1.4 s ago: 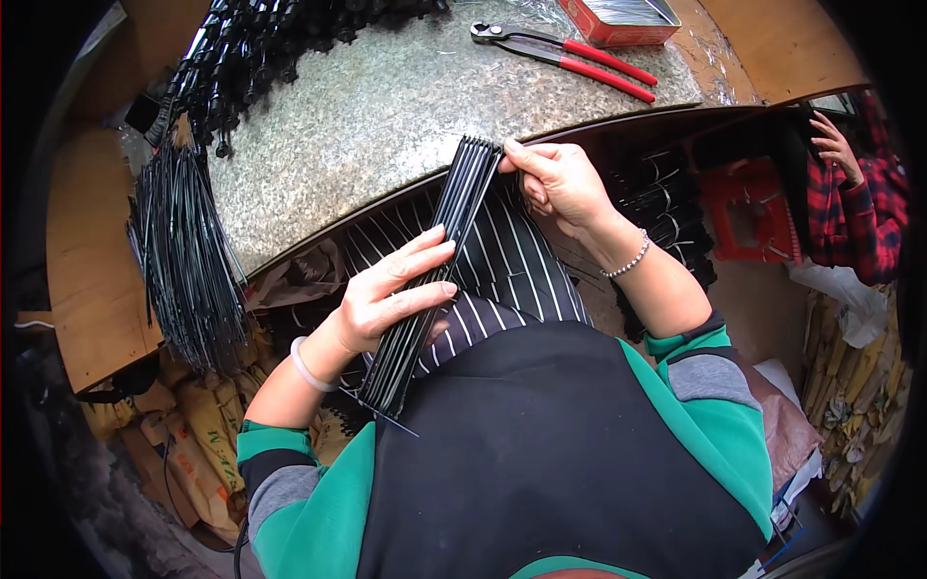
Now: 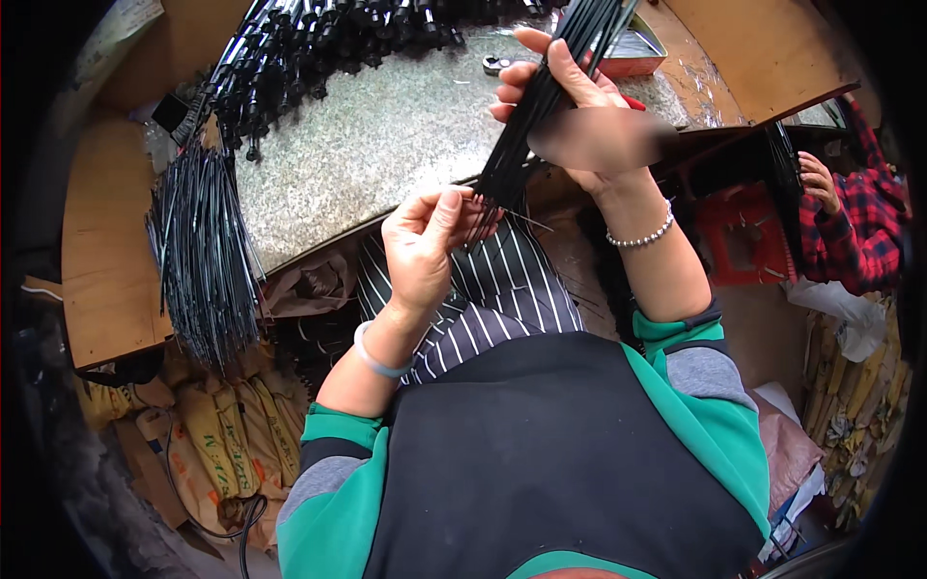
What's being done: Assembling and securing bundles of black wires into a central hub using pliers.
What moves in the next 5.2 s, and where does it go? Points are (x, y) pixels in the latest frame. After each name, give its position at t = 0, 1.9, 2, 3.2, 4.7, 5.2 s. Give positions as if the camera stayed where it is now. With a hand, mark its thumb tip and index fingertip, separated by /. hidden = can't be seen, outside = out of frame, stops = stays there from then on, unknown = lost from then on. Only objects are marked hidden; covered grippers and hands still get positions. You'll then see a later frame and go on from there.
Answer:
bundle of black umbrella ribs: (543, 94) (463, 154) (461, 157) (430, 152) (432, 154) (425, 188)
metal shaft with black hub: hidden (342, 178) (344, 180) (374, 111) (378, 100) (380, 117)
left hand: (453, 195)/(465, 192) (284, 102)/(305, 40) (290, 105)/(308, 42) (329, 105)/(376, 60) (398, 115)/(390, 64) (375, 135)/(371, 82)
right hand: (568, 47)/(517, 37) (450, 206)/(433, 206) (442, 207)/(429, 206) (434, 172)/(409, 156) (422, 180)/(438, 140) (441, 169)/(442, 149)

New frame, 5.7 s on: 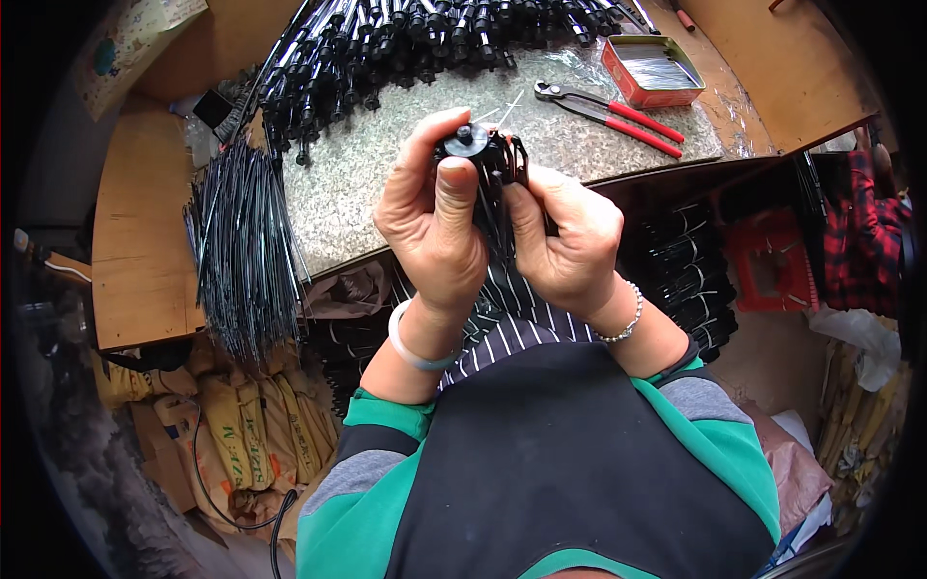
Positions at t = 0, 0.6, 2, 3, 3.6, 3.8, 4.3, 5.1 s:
bundle of black umbrella ribs: (492, 210) (491, 218) (453, 215) (397, 218) (411, 204) (413, 212) (424, 227) (414, 225)
metal shaft with black hub: (468, 148) (458, 145) (434, 184) (386, 190) (404, 176) (407, 185) (420, 197) (407, 196)
red-handled pliers: (608, 113) (608, 113) (608, 113) (608, 103) (532, 193) (531, 214) (549, 262) (527, 232)
left hand: (448, 167)/(449, 109) (398, 152)/(449, 102) (503, 185)/(486, 120) (433, 165)/(437, 145) (444, 163)/(449, 152) (449, 173)/(455, 161) (465, 185)/(471, 174) (470, 191)/(466, 168)
right hand: (505, 185)/(507, 162) (503, 208)/(513, 185) (481, 256)/(495, 199) (625, 141)/(628, 135) (593, 248)/(597, 219) (597, 273)/(602, 241) (608, 352)/(576, 292) (581, 284)/(550, 186)

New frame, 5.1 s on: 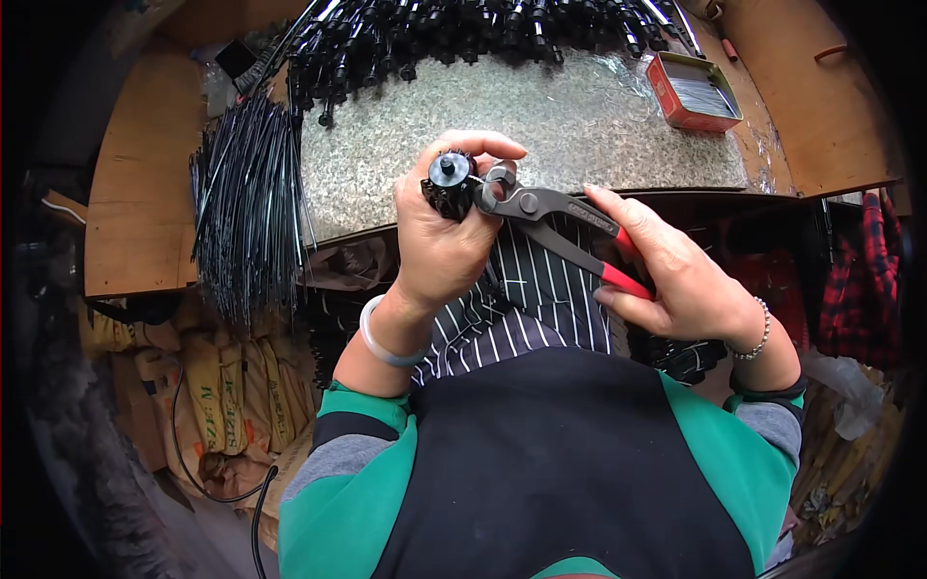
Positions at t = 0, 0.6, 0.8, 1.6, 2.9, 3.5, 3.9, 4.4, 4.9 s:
bundle of black umbrella ribs: (452, 203) (477, 198) (467, 188) (547, 54) (545, 80) (535, 83) (542, 71) (546, 77) (549, 87)
metal shaft with black hub: (449, 171) (481, 168) (471, 156) outside outside outside outside outside outside
red-handled pliers: (568, 229) (597, 206) (596, 189) (699, 133) stops
left hand: (519, 177)/(515, 152) (526, 175)/(529, 150) (512, 168)/(528, 133) (540, 125)/(510, 77) outside (536, 17)/outside (529, 16)/outside (560, 19)/outside (543, 43)/outside
right hand: (605, 289)/(595, 186) (649, 251)/(641, 220) (646, 232)/(647, 196) (517, 91)/(497, 63) (549, 63)/(564, 32) (555, 80)/(573, 63) (559, 96)/(570, 75) (543, 107)/(562, 42) (548, 103)/(561, 45)

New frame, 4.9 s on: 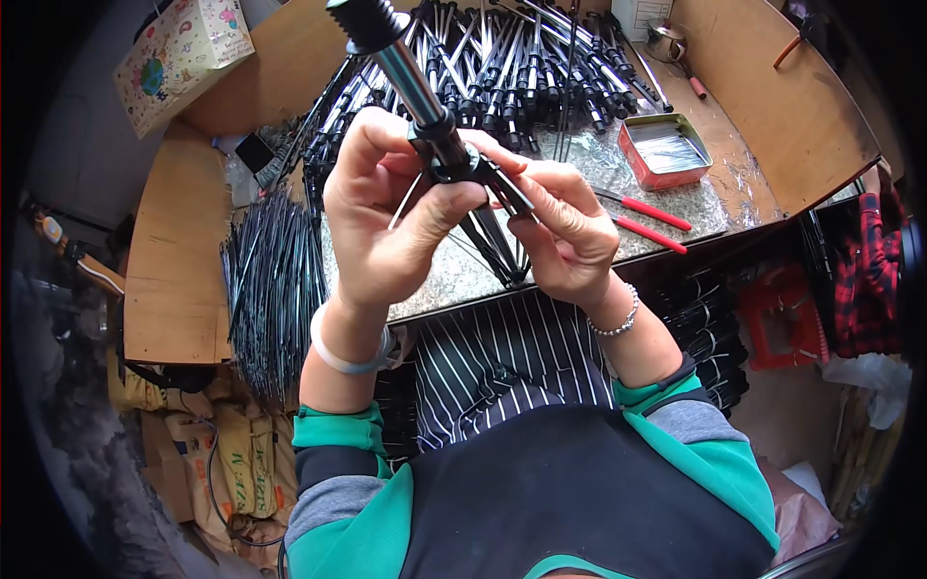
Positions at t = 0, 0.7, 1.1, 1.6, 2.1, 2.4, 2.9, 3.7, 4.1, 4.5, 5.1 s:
bundle of black umbrella ribs: (495, 220) (491, 221) (486, 222) (486, 205) (526, 210) (526, 218) (531, 226) (541, 219) (533, 217) (523, 183) (539, 203)
metal shaft with black hub: (442, 138) (451, 119) (450, 116) (452, 102) (498, 89) (510, 109) (516, 123) (527, 110) (516, 103) (505, 100) (502, 107)
left hand: (481, 191)/(426, 148) (480, 176)/(433, 136) (481, 168)/(429, 127) (495, 153)/(437, 110) (433, 201)/(233, 99) (508, 173)/(436, 75) (533, 192)/(538, 117) (542, 159)/(531, 70) (528, 156)/(519, 66) (561, 173)/(511, 59) (534, 153)/(511, 64)
right hand: (508, 219)/(502, 180) (506, 201)/(501, 157) (505, 191)/(499, 145) (483, 202)/(507, 137) (527, 191)/(514, 120) (533, 197)/(504, 135) (541, 211)/(531, 157) (526, 217)/(539, 190) (525, 213)/(536, 189) (523, 208)/(531, 182) (530, 215)/(543, 192)

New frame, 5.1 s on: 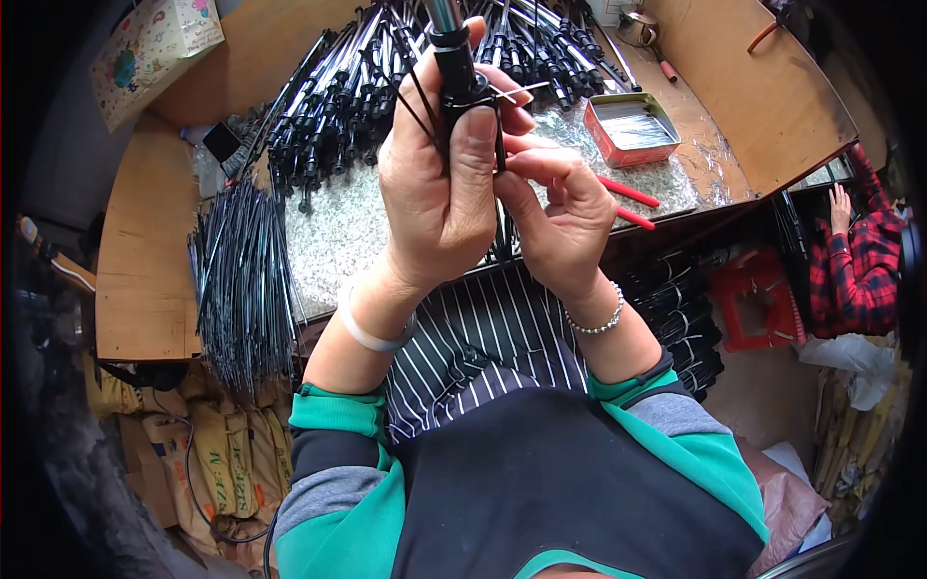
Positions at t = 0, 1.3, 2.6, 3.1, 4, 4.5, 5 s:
bundle of black umbrella ribs: (495, 166) (469, 200) (418, 281) (423, 279) (464, 299) (450, 305) (456, 305)
metal shaft with black hub: (458, 72) (384, 93) (390, 236) (404, 234) (439, 265) (424, 267) (446, 258)
red-handled pliers: (621, 200) (621, 200) (567, 188) (572, 203) (527, 299) (521, 293) (470, 265)
left hand: (486, 110)/(465, 28) (467, 121)/(404, 28) (457, 248)/(473, 226) (457, 247)/(486, 252) (490, 267)/(505, 261) (479, 271)/(493, 249) (492, 278)/(501, 252)
right hand: (489, 182)/(502, 160) (482, 244)/(529, 167) (578, 207)/(591, 194) (599, 256)/(604, 243) (499, 343)/(505, 330) (524, 336)/(530, 320) (475, 305)/(483, 271)

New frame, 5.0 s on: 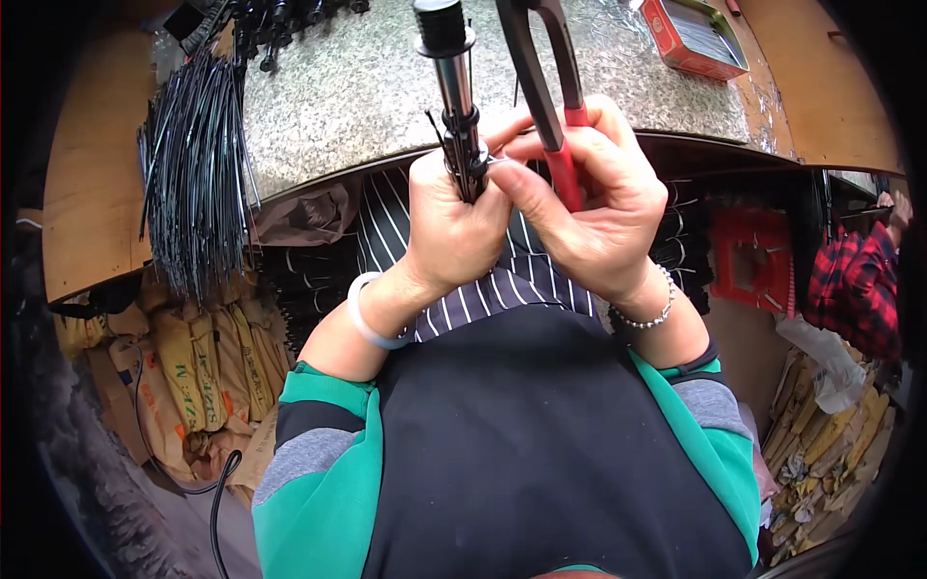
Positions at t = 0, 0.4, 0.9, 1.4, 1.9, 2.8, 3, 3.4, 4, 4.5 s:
bundle of black umbrella ribs: (469, 181) (377, 152) (367, 164) (355, 176) (378, 163) (396, 159) (396, 208) (469, 112) (790, 112) (792, 118)
metal shaft with black hub: (459, 116) (357, 100) (363, 102) (354, 115) (369, 105) (405, 88) (310, 93) outside (766, 55) (765, 45)
red-handled pliers: (553, 101) (564, 152) (532, 183) (530, 238) (522, 200) (535, 166) (579, 60) (617, 64) (617, 64) (616, 49)
left hand: (523, 152)/(541, 119) (440, 109)/(455, 74) (456, 126)/(473, 91) (456, 139)/(481, 91) (463, 136)/(479, 90) (453, 136)/(468, 80) (403, 80)/(437, 22) (493, 13)/outside (195, 110)/(177, 118) (186, 115)/(175, 113)
right hand: (500, 184)/(520, 137) (614, 199)/(607, 163) (602, 266)/(608, 233) (587, 345)/(555, 275) (571, 272)/(552, 177) (591, 209)/(607, 201) (610, 109)/(617, 82) (572, 257)/(573, 167) (777, 121)/(795, 108) (663, 98)/(676, 74)

